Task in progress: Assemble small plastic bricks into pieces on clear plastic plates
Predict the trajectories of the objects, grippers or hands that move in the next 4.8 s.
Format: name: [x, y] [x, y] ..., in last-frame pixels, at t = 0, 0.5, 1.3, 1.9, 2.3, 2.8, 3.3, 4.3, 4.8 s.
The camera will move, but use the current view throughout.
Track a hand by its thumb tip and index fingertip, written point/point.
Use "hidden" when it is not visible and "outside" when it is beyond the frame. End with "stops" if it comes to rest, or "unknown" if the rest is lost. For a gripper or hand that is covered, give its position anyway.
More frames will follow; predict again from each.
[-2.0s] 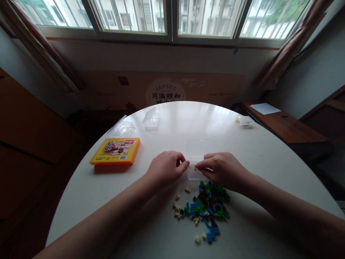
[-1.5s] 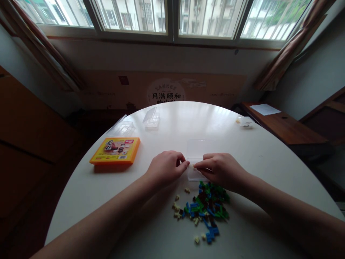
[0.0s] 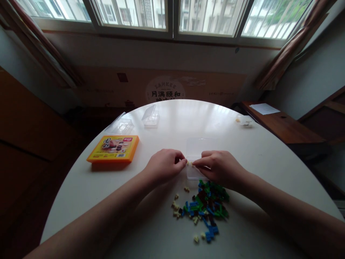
left hand: [186, 162]/[184, 165] [187, 163]/[185, 165] [187, 163]/[185, 165] [187, 163]/[185, 165] [187, 162]/[185, 165] [188, 163]/[185, 165] [184, 161]/[182, 164] [176, 206]/[165, 196] [181, 208]/[168, 195]
right hand: [198, 167]/[198, 171] [196, 166]/[193, 169] [197, 166]/[193, 169] [196, 166]/[191, 168] [197, 165]/[191, 167] [198, 164]/[198, 169] [205, 161]/[198, 159] [230, 133]/[224, 130] [234, 134]/[226, 131]

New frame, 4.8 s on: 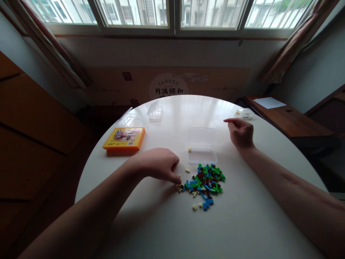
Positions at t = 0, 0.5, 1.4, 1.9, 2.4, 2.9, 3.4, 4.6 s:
small cream brick: [194, 194] [194, 194] [200, 173] [204, 161] [207, 148] [202, 154] [197, 154] [189, 150]
left hand: [181, 183]/[170, 174] [179, 188]/[171, 174] [175, 188]/[171, 173] [181, 185]/[171, 173] [184, 158]/[169, 159] [186, 150]/[174, 153] [183, 151]/[173, 152] [189, 159]/[191, 148]
right hand: [230, 123]/[224, 121] [225, 163]/[219, 164] [201, 198]/[208, 204] [209, 160]/[207, 163] [213, 148]/[209, 150] [206, 154]/[203, 156] [200, 153]/[198, 154] [201, 152]/[191, 154]

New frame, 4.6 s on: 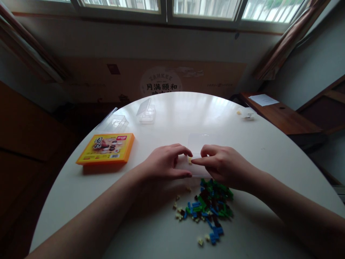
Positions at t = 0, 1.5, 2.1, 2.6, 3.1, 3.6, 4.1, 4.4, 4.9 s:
left hand: [191, 176]/[191, 159] [191, 175]/[193, 157] [191, 175]/[192, 157] [192, 179]/[192, 162] [194, 178]/[192, 165] [192, 181]/[192, 165] [196, 186]/[192, 173] [201, 191]/[193, 170] [201, 190]/[193, 168]
right hand: [205, 165]/[193, 167] [203, 166]/[195, 168] [206, 163]/[195, 163] [204, 163]/[198, 164] [204, 164]/[198, 164] [204, 164]/[196, 164] [201, 164]/[201, 169] [201, 164]/[200, 169] [201, 164]/[198, 167]

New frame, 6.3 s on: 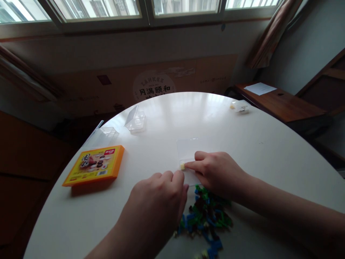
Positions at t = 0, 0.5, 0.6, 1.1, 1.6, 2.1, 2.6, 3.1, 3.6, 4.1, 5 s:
small cream brick: [182, 199] [182, 199] [182, 199] [182, 199] [182, 199] [182, 199] [184, 199] [188, 199] [190, 181] [191, 181] [195, 172]
left hand: [182, 186]/[176, 192] [173, 175]/[171, 182] [173, 175]/[172, 182] [170, 175]/[168, 183] [168, 175]/[165, 182] [174, 189]/[169, 195] [177, 201]/[178, 208] [180, 202]/[183, 208] [188, 185]/[187, 184] [193, 189]/[190, 186] [179, 181]/[177, 182]
right hand: [194, 170]/[191, 173] [193, 171]/[188, 172] [194, 171]/[188, 172] [194, 171]/[189, 173] [196, 171]/[191, 172] [205, 167]/[192, 164] [213, 174]/[201, 173] [214, 172]/[201, 171] [196, 189]/[192, 185] [198, 187]/[193, 185] [199, 172]/[197, 173]

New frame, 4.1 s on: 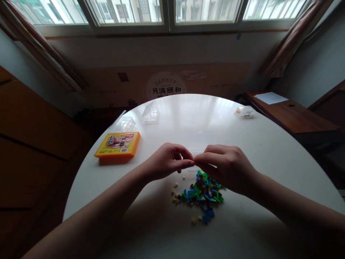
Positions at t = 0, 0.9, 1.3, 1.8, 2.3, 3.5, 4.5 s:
small cream brick: [176, 186] [176, 186] [176, 186] hidden hidden [188, 164] [199, 157]
left hand: [195, 166]/[193, 165] [184, 160]/[183, 162] [173, 178]/[175, 183] [172, 182]/[176, 190] [173, 181]/[175, 187] [185, 163]/[187, 164] [184, 158]/[180, 161]
right hand: [199, 164]/[196, 164] [201, 157]/[200, 159] [199, 157]/[198, 158] [198, 156]/[197, 157] [202, 153]/[198, 153] [199, 161]/[193, 157] [201, 157]/[200, 159]

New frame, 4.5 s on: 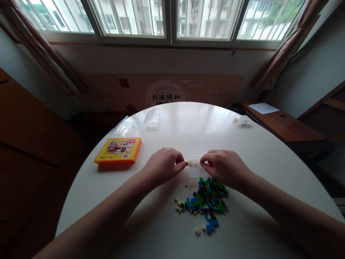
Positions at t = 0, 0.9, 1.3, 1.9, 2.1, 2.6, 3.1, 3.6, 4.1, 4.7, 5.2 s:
left hand: [187, 164]/[183, 167] [194, 167]/[186, 170] [194, 168]/[187, 170] [193, 170]/[186, 171] stops
right hand: [204, 163]/[202, 166] [204, 166]/[202, 169] [202, 165]/[201, 168] [200, 164]/[200, 167] [200, 165]/[198, 165] [199, 163]/[196, 164] [200, 166]/[195, 167] [201, 165]/[194, 167] [204, 163]/[195, 163] [202, 166]/[192, 166] [201, 167]/[192, 167]

